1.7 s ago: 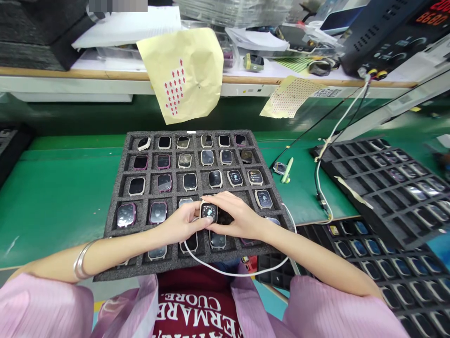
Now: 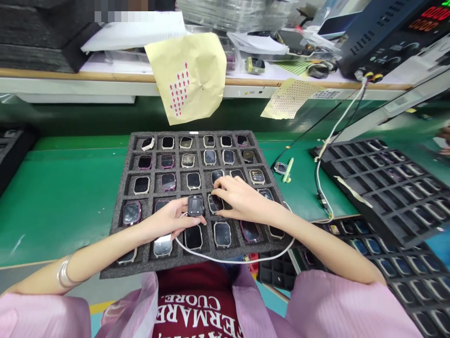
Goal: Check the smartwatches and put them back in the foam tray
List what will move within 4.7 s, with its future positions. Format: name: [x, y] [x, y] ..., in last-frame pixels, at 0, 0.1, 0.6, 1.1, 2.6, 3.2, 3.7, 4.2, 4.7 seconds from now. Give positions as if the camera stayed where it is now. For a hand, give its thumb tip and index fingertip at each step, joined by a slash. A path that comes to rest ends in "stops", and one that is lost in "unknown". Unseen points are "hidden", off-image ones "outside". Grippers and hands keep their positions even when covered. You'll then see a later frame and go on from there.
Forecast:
black charging dock with white cable: [195, 205] [195, 205] hidden hidden [164, 213] [167, 216] [164, 215] [162, 215] [155, 216]
silver smartwatch: [231, 206] [232, 205] [240, 197] stops
silver smartwatch: [216, 202] [217, 201] [194, 203] [192, 206] [220, 195] [217, 198] stops
silver smartwatch: [189, 203] [189, 203] [189, 203] [189, 203] [189, 203] [189, 203] [179, 210] [165, 193] [168, 215]
left hand: [204, 220]/[204, 212] [203, 221]/[203, 212] [202, 211]/[198, 212] [200, 214]/[197, 212] [173, 225]/[173, 222] [177, 228]/[176, 221] [175, 238]/[175, 219] [173, 235]/[173, 220] [172, 231]/[175, 215]
right hand: [220, 212]/[215, 196] [219, 211]/[215, 196] [193, 214]/[189, 200] [192, 216]/[188, 200] [219, 203]/[217, 189] [202, 207]/[198, 194] [176, 219]/[172, 202] [162, 206]/[159, 187] [171, 225]/[160, 209]

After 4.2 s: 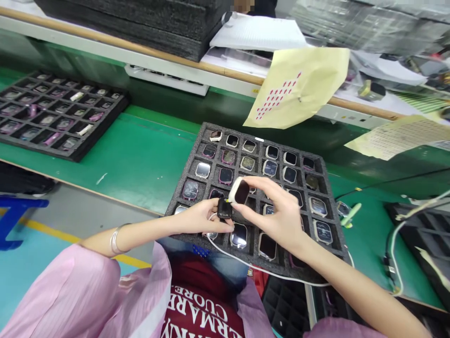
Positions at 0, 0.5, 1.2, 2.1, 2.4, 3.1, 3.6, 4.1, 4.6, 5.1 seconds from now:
black charging dock with white cable: [224, 208] [220, 207] [213, 201] [203, 207] [200, 210] [205, 215] [213, 202] [218, 210] hidden hidden
silver smartwatch: [240, 192] [229, 211] [233, 210] [231, 219] [230, 224] [224, 249] [230, 221] [229, 213] [223, 215] [221, 213]
left hand: [235, 231]/[231, 217] [240, 228]/[234, 214] [228, 209]/[221, 201] [227, 215]/[223, 210] [225, 221]/[220, 216] [222, 259]/[217, 207] [233, 219]/[222, 193] [232, 236]/[232, 216] [234, 231]/[234, 219] [234, 219]/[221, 223]
right hand: [236, 202]/[242, 184] [232, 221]/[225, 203] [238, 210]/[229, 210] [235, 225]/[225, 206] [235, 233]/[224, 209] [229, 272]/[217, 232] [240, 221]/[224, 216] [232, 224]/[228, 199] [227, 223]/[218, 207] [223, 221]/[218, 201]

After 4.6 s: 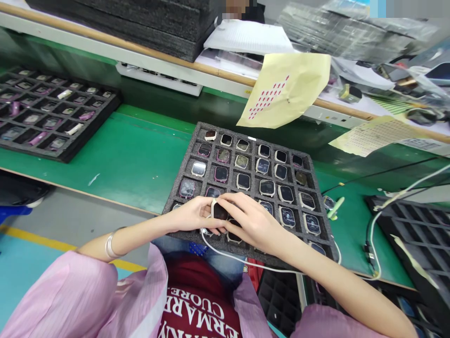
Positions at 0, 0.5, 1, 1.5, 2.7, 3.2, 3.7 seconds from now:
black charging dock with white cable: hidden hidden hidden hidden [205, 197] [201, 194] [196, 191]
purple smartwatch: [214, 194] [214, 194] [214, 194] [214, 194] hidden hidden [217, 203]
left hand: [231, 225]/[230, 214] [231, 214]/[218, 218] [232, 213]/[218, 218] [229, 215]/[218, 218] [213, 220]/[211, 212] unknown
right hand: [224, 218]/[215, 203] [220, 216]/[215, 197] [219, 219]/[216, 197] [219, 221]/[216, 197] [218, 194]/[215, 187] unknown

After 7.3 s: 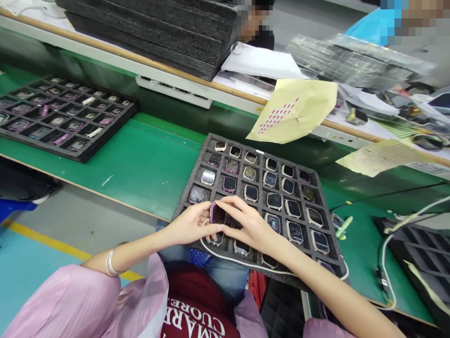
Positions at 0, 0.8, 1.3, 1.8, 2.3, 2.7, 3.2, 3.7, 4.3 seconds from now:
black charging dock with white cable: hidden hidden [214, 217] [194, 213] [195, 214] hidden hidden hidden [194, 218]
purple smartwatch: [217, 214] [216, 221] [227, 211] [221, 201] stops
purple smartwatch: [198, 195] [198, 195] [198, 195] [198, 195] [209, 190] [197, 215] [198, 221] [198, 221] [206, 208]
left hand: [224, 228]/[222, 214] [224, 223]/[220, 219] [227, 234]/[220, 219] [204, 227]/[201, 213] [203, 234]/[201, 216] [206, 222]/[202, 215] [206, 224]/[203, 220] [204, 224]/[203, 220] [206, 237]/[201, 222]
right hand: [220, 225]/[213, 204] [217, 231]/[213, 208] [222, 219]/[223, 201] [206, 204]/[205, 193] [206, 199]/[207, 187] [198, 224]/[193, 207] [198, 229]/[194, 210] [198, 229]/[195, 211] [204, 216]/[205, 199]

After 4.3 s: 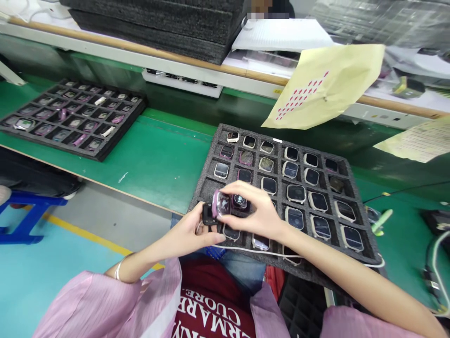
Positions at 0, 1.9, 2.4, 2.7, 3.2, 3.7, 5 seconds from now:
purple smartwatch: [221, 204] [215, 193] stops
silver smartwatch: hidden [219, 220] [221, 217] [216, 215] [213, 231] [213, 233] [216, 229]
left hand: [223, 234]/[217, 219] [223, 250]/[222, 223] [230, 240]/[225, 224] [224, 238]/[220, 223] [224, 237]/[221, 230] [226, 240]/[219, 236] [225, 235]/[225, 228]

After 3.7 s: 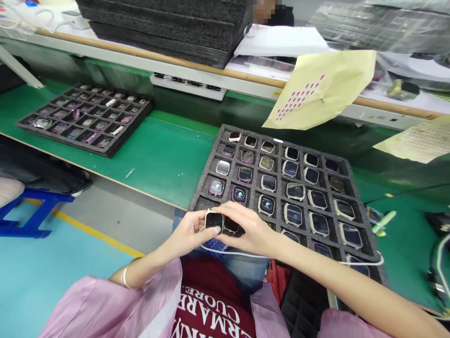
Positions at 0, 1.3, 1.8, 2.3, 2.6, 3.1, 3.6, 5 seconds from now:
left hand: [227, 228]/[220, 226] [225, 224]/[225, 219] [227, 225]/[223, 222] [226, 225]/[221, 221] [227, 224]/[221, 221] [226, 225]/[220, 223] [220, 232]/[218, 230] [227, 226]/[222, 223]
right hand: [218, 231]/[211, 213] [221, 242]/[214, 207] [218, 225]/[215, 209] [220, 224]/[216, 209] [220, 224]/[216, 210] [220, 225]/[216, 209] [225, 226]/[214, 210] [216, 227]/[215, 210]

